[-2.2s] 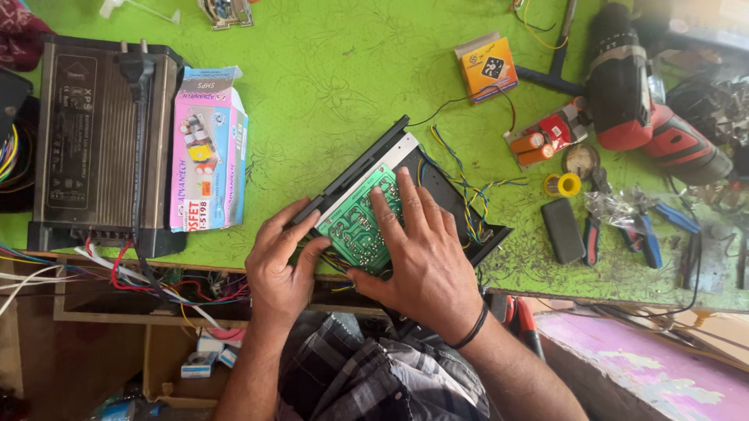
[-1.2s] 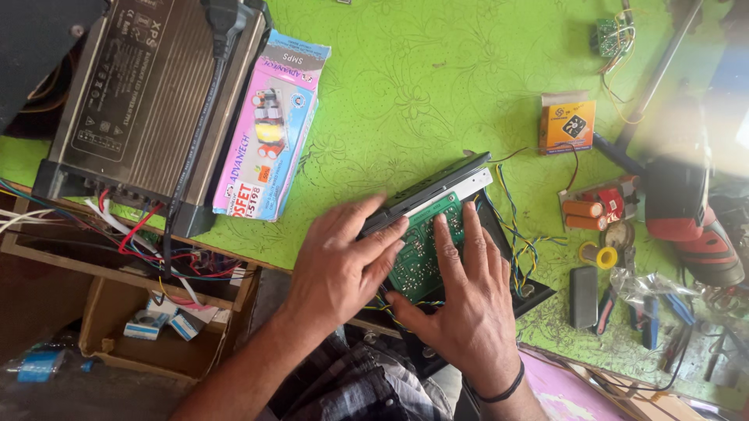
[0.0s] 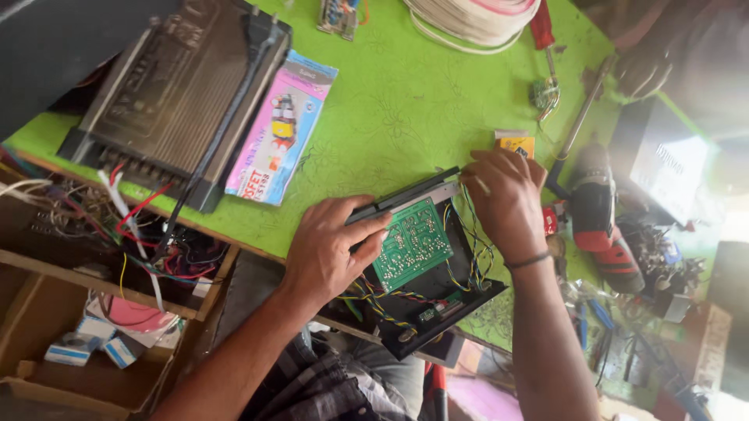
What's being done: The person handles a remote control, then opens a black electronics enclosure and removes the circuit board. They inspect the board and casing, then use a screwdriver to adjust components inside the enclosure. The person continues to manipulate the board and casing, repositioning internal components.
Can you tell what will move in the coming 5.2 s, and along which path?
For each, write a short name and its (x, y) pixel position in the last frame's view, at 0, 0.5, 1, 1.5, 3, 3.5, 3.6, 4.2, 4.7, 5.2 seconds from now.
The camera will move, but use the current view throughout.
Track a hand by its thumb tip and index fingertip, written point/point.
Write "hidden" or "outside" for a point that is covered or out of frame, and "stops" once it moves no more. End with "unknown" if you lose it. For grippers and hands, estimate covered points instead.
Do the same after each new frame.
black metal enclosure with green circuit board: (424, 260) (428, 249) (425, 245) (423, 247) (423, 249) (421, 249) (421, 248) (422, 246) (416, 245) (389, 235)
left hand: (381, 237)/(387, 216) (389, 223)/(392, 204) (390, 219)/(392, 199) (389, 221)/(392, 201) (388, 221)/(390, 201) (387, 222)/(389, 202) (386, 221)/(388, 201) (386, 222)/(388, 202) (377, 219)/(380, 201) (347, 201)/(355, 184)
right hand: (464, 177)/(468, 170) (488, 181)/(481, 170) (475, 192)/(469, 190) (474, 201)/(464, 201) (470, 200)/(462, 200) (468, 201)/(461, 201) (465, 203)/(458, 202) (456, 202)/(455, 193) (447, 193)/(447, 189) (692, 303)/(655, 289)

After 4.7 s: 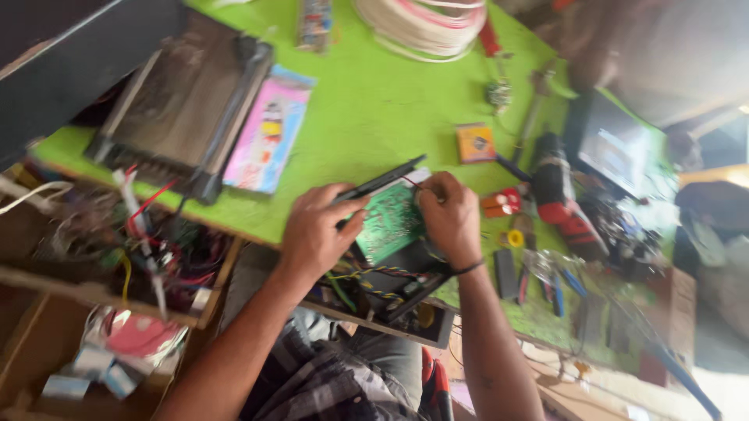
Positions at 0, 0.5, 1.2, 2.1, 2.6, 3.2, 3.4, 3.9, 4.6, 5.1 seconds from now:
black metal enclosure with green circuit board: (400, 237) (374, 229) (389, 222) (398, 235) (405, 244) (414, 255) (420, 262) (428, 266) (420, 272) (420, 257)
left hand: (362, 216)/(363, 198) (333, 201)/(339, 184) (351, 193)/(353, 178) (359, 213)/(361, 195) (366, 230)/(368, 211) (376, 252)/(376, 226) (382, 259)/(382, 228) (391, 273)/(389, 240) (350, 224)/(355, 199) (399, 225)/(381, 187)
right hand: (424, 188)/(424, 185) (653, 266)/(621, 258) (429, 325)/(435, 308) (465, 186)/(465, 177) (488, 131)/(485, 130) (423, 233)/(445, 185) (437, 243)/(457, 200) (448, 250)/(468, 210) (434, 236)/(450, 196) (439, 238)/(454, 197)

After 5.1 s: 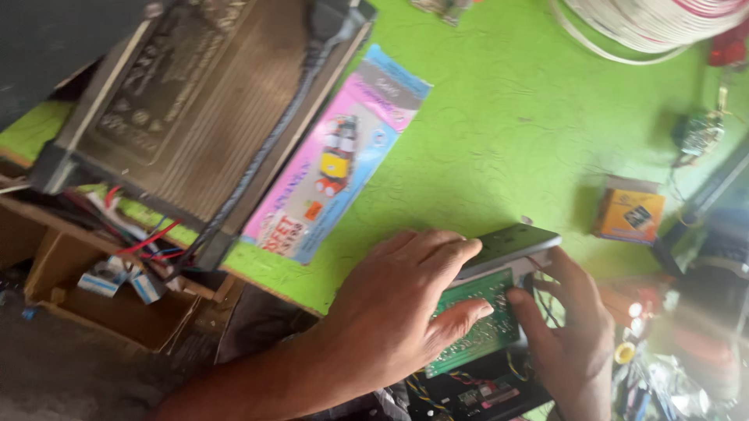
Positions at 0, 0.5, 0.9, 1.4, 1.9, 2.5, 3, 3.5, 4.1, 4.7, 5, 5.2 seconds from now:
black metal enclosure with green circuit board: (486, 331) (466, 324) (430, 282) (423, 262) (473, 323) (535, 369) (515, 393) (577, 408) (507, 337) (461, 296) (456, 287) (459, 306)
left hand: (479, 306)/(469, 241) (449, 276)/(425, 241) (421, 227)/(399, 199) (414, 203)/(395, 172) (408, 292)/(413, 226) (442, 328)/(455, 326) (441, 363)/(470, 372) (527, 405)/(634, 392) (465, 291)/(464, 284) (421, 323)/(413, 289) (410, 320)/(404, 283) (411, 325)/(405, 276)
right hand: (513, 293)/(553, 246) (575, 341)/(600, 325) (395, 371)/(398, 332) (409, 336)/(419, 300) (460, 415)/(493, 348) (518, 406)/outside (502, 418)/(627, 411) (553, 385)/(666, 371) (461, 370)/(458, 391) (412, 346)/(403, 363) (399, 350)/(404, 361) (452, 397)/(511, 413)

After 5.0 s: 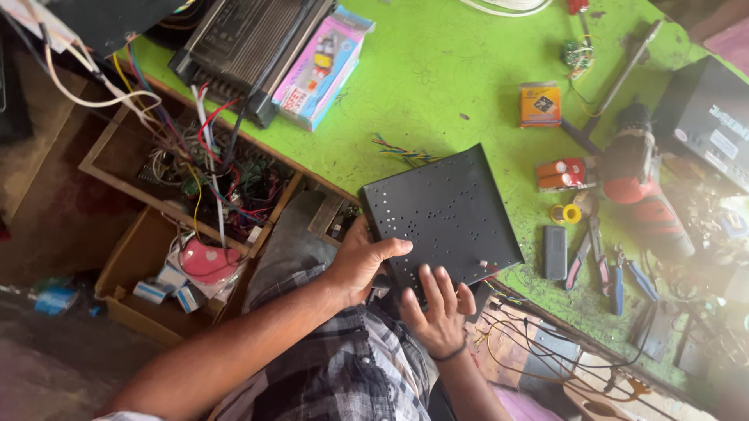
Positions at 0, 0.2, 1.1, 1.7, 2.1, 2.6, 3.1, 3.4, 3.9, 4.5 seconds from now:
black metal enclosure with green circuit board: (442, 220) (447, 235) (469, 174) (465, 170) (458, 172) (455, 165) (458, 150) (462, 158) (460, 168) (462, 184)
wooden drawer with compartments: (363, 240) (363, 240) (363, 240) (363, 240) (363, 240) (363, 240) (402, 264) (396, 282) stops
small pale green paper packet: (434, 270) (434, 270) (434, 270) (434, 270) (434, 270) (434, 270) (434, 270) (434, 270) (409, 300) (470, 303)
left hand: (406, 245)/(398, 220) (408, 253)/(400, 221) (419, 184)/(419, 146) (419, 175)/(419, 138) (413, 178)/(414, 143) (413, 172)/(416, 136) (419, 151)/(417, 123) (423, 144)/(424, 117) (419, 147)/(420, 122) (421, 150)/(417, 141)
right hand: (407, 297)/(409, 294) (454, 317)/(505, 313) (499, 256)/(527, 234) (492, 245)/(523, 227) (488, 250)/(519, 230) (501, 258)/(531, 240) (414, 307)/(420, 290) (402, 349)/(406, 334) (398, 326)/(412, 294) (474, 319)/(479, 316)

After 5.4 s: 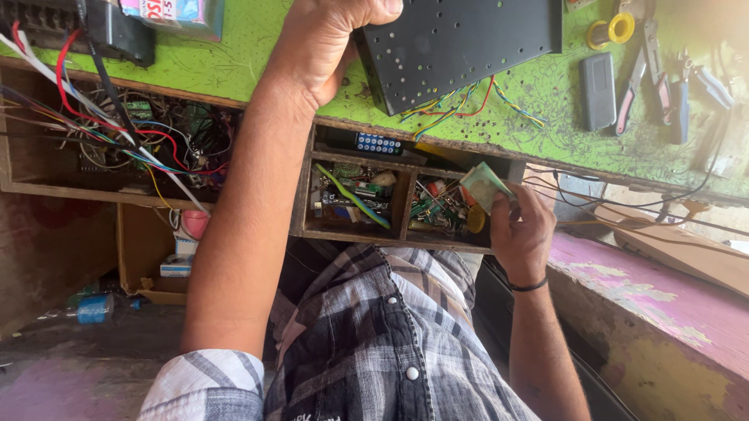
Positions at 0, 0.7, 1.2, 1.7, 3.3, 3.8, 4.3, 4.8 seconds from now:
black metal enclosure with green circuit board: (459, 42) (462, 43) (463, 40) (434, 23) hidden hidden hidden outside
wooden drawer with compartments: (407, 192) (407, 192) (407, 192) (407, 192) (417, 208) (417, 204) (417, 204) (410, 203)
small pale green paper packet: (485, 187) (482, 194) (450, 222) (458, 176) stops
left hand: (391, 12)/(382, 0) (393, 14)/outside (394, 12)/outside (372, 17)/outside unknown
right hand: (500, 194)/(500, 186) (501, 204)/(493, 185) (459, 212)/(460, 192) (425, 162)/(437, 162) (461, 137)/(462, 111) (432, 121)/(425, 101) (435, 135)/(450, 126) (466, 266)/(471, 246)

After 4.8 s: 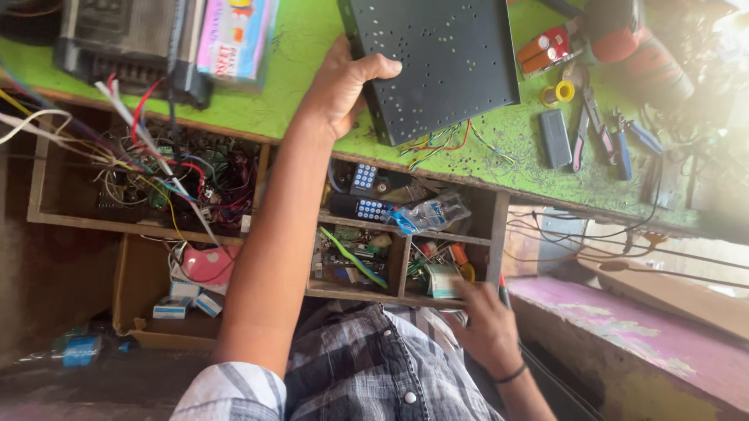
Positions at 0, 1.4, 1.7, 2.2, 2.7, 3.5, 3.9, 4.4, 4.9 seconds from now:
black metal enclosure with green circuit board: (435, 61) (440, 98) (441, 110) (442, 101) (437, 99) (430, 94) (428, 95) (425, 94) (422, 93)
wooden drawer with compartments: (404, 240) (411, 198) stops
small screwdriver with dark red handle: hidden (491, 87) (492, 128) (497, 115) (494, 112) stops
left hand: (395, 67)/(383, 37) (406, 131)/(385, 85) (404, 155)/(382, 102) (403, 144)/(383, 95) (404, 141)/(379, 93) (398, 141)/(372, 92) (399, 140)/(372, 91) (396, 140)/(369, 92) (392, 140)/(366, 92)
right hand: (458, 300)/(462, 279) (481, 104)/(486, 74) (483, 139)/(486, 114) (485, 117)/(488, 92) (476, 107)/(485, 91) (472, 104)/(481, 88) (471, 105)/(480, 89) stops

